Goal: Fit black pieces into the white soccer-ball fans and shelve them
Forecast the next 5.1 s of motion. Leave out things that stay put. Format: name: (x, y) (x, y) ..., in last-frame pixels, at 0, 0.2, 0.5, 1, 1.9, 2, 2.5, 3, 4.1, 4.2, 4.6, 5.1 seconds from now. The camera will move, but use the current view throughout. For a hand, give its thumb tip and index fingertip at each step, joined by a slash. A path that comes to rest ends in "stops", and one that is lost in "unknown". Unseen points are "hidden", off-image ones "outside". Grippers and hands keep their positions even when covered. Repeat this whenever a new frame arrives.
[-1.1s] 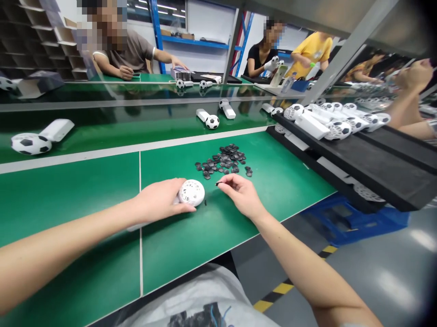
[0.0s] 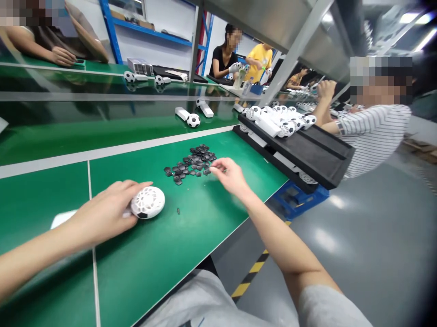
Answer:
white soccer-ball fan: (137, 205) (133, 203) (134, 201) (133, 209) (133, 209) (135, 208) (135, 209) (137, 208) (125, 213) (125, 213) (126, 211) (127, 209)
small black plastic piece: (142, 215) (133, 215) (128, 212) hidden hidden hidden hidden hidden hidden hidden hidden hidden
small black plastic piece: hidden (219, 169) (217, 174) (170, 209) (153, 218) (154, 218) (153, 216) (149, 216) hidden hidden hidden hidden
small black plastic piece: hidden hidden hidden hidden hidden hidden hidden hidden (159, 215) (157, 215) (137, 232) (136, 229)
left hand: (137, 213)/(152, 186) (128, 208)/(151, 183) (127, 205)/(153, 188) (142, 232)/(154, 193) (161, 221)/(157, 194) (161, 222)/(158, 195) (160, 221)/(157, 194) (157, 224)/(154, 194) (132, 240)/(150, 206) (132, 240)/(150, 203) (145, 237)/(150, 206) (142, 234)/(152, 211)
right hand: (209, 170)/(210, 169) (220, 173)/(222, 172) (214, 177)/(216, 174) (170, 210)/(163, 210) (158, 216)/(160, 215) (158, 217)/(161, 212) (150, 219)/(161, 204) (216, 171)/(212, 171) (162, 214)/(154, 217) (160, 216)/(154, 219) (139, 230)/(140, 229) (141, 224)/(151, 215)

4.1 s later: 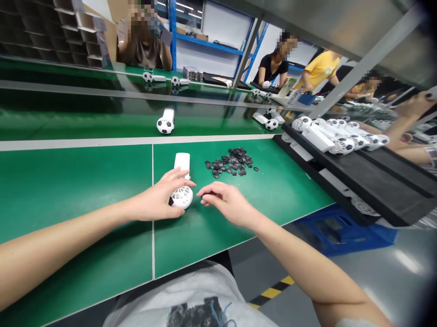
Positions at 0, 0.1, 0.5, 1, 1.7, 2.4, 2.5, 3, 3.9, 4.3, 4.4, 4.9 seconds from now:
white soccer-ball fan: (182, 186) (181, 186) (182, 185) (183, 184) (179, 182) (138, 195) (137, 196) (131, 196) (132, 113) (154, 116) stops
white soccer-ball fan: hidden hidden hidden hidden hidden outside outside outside outside (66, 143) (87, 151) (146, 171)
small black plastic piece: (202, 196) (201, 195) (186, 203) (184, 202) hidden hidden hidden hidden hidden hidden hidden hidden
small black plastic piece: hidden hidden hidden hidden (257, 169) (170, 198) (157, 203) (138, 207) hidden hidden hidden hidden
left hand: (179, 210)/(194, 188) (179, 210)/(194, 186) (189, 210)/(194, 188) (188, 207)/(195, 193) (183, 203)/(179, 186) (130, 211)/(150, 187) (130, 212)/(150, 188) (139, 208)/(146, 194) (144, 119)/(138, 117) unknown
right hand: (205, 196)/(198, 197) (204, 197)/(198, 199) (188, 203)/(188, 202) (189, 199)/(195, 195) (255, 170)/(257, 168) (173, 197)/(169, 200) (161, 204)/(157, 207) (140, 206)/(143, 206) unknown

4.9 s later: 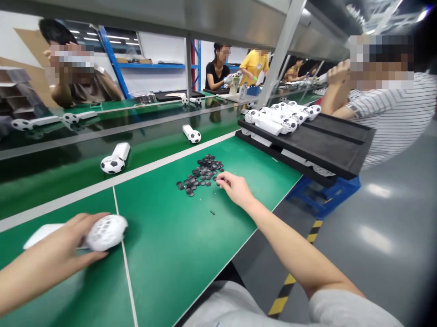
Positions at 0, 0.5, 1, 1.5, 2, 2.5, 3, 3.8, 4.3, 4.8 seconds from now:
white soccer-ball fan: (96, 233) (162, 219) (158, 221) (160, 217) (158, 225) (156, 227) (153, 225) (145, 222) (141, 228) (140, 224)
small black plastic piece: (218, 180) (211, 189) (171, 226) (171, 221) (159, 232) hidden hidden hidden hidden hidden
small black plastic piece: hidden hidden hidden hidden (218, 182) (189, 216) (174, 230) (140, 239) hidden hidden
small black plastic piece: hidden hidden hidden hidden hidden hidden hidden (205, 181) (160, 234) (145, 241)
left hand: (107, 244)/(112, 220) (180, 224)/(166, 198) (179, 226)/(171, 196) (178, 224)/(172, 200) (153, 230)/(172, 203) (172, 241)/(171, 204) (180, 233)/(174, 209) (158, 241)/(163, 215) (160, 251)/(162, 219) (158, 241)/(158, 226)
right hand: (218, 181)/(216, 181) (211, 191)/(209, 189) (174, 226)/(172, 228) (171, 225)/(175, 207) (220, 185)/(219, 184) (193, 215)/(190, 216) (175, 232)/(179, 220) (208, 183)/(204, 183) (172, 227)/(161, 239) (150, 239)/(146, 229)

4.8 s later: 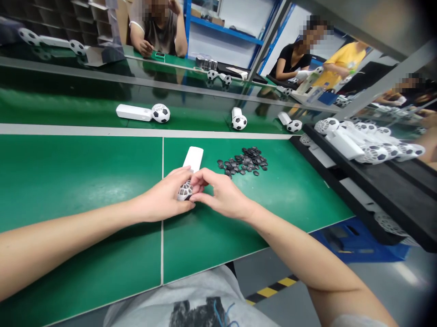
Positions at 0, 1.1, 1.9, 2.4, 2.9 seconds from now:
white soccer-ball fan: (188, 180) (183, 180) (171, 187) (170, 190) (168, 193)
small black plastic piece: (188, 197) (179, 196) hidden hidden hidden
small black plastic piece: hidden (255, 172) (173, 198) (166, 200) (165, 202)
left hand: (195, 202)/(197, 190) (192, 197)/(191, 178) (162, 209)/(171, 182) (168, 203)/(172, 185) (164, 203)/(172, 187)
right hand: (192, 197)/(193, 188) (254, 175)/(257, 173) (175, 199)/(173, 201) (165, 201)/(175, 197) (164, 200)/(175, 197)

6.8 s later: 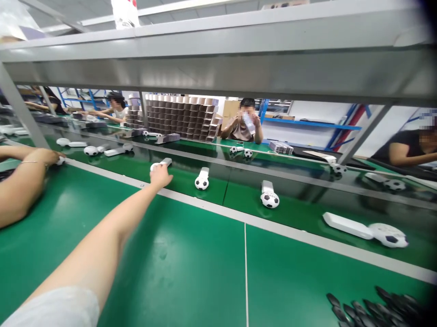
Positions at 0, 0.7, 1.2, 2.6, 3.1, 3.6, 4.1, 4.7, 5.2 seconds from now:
white soccer-ball fan: (160, 168) (174, 173) hidden outside (298, 319) outside outside (303, 317) (305, 319)
left hand: (173, 174)/(169, 166) (180, 179)/(173, 172) unknown

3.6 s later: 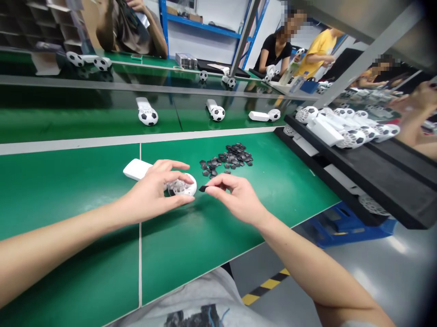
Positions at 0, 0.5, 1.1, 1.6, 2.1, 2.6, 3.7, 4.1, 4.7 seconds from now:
white soccer-ball fan: (174, 183) (174, 183) (173, 181) (174, 181) (171, 186) (171, 188) (169, 188) (171, 188) (152, 202)
small black plastic piece: (203, 188) (199, 186) (188, 192) (188, 191) (180, 200) (165, 205) hidden hidden hidden
small black plastic piece: hidden hidden hidden hidden hidden (226, 169) (177, 206) (174, 208) (134, 222)
left hand: (190, 198)/(193, 184) (191, 202)/(190, 178) (191, 199)/(188, 175) (189, 195)/(190, 174) (185, 205)/(186, 180) (176, 210)/(188, 189) (180, 208)/(184, 196) (179, 213)/(185, 186) (139, 223)/(160, 194)
right hand: (206, 189)/(207, 192) (205, 190)/(193, 188) (190, 192)/(190, 192) (189, 192)/(195, 191) (221, 174)/(222, 174) (227, 173)/(222, 171) (178, 207)/(183, 203) (193, 167)/(196, 168) (206, 163)/(204, 161)

